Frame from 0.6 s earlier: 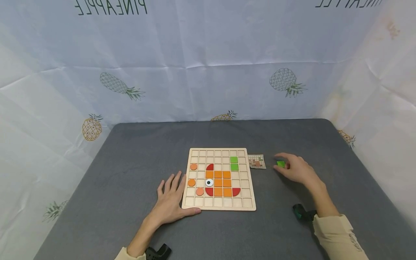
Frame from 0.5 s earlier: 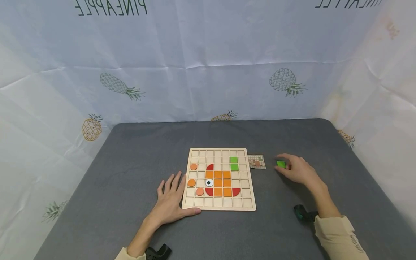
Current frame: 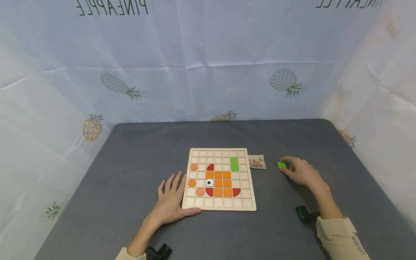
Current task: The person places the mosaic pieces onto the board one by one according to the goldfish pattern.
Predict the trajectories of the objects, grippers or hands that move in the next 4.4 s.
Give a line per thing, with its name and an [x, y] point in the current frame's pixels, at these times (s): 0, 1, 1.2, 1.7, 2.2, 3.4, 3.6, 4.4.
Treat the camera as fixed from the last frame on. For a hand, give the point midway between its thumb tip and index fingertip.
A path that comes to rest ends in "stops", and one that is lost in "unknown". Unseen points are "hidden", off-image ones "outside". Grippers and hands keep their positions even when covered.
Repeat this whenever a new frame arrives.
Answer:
green square mosaic tile: [281, 165] [280, 165] [278, 165] [271, 164] [264, 163] [243, 165] [243, 166] hidden
right hand: [282, 167] [280, 167] [278, 167] [271, 166] [265, 164] [243, 167] [242, 168] unknown

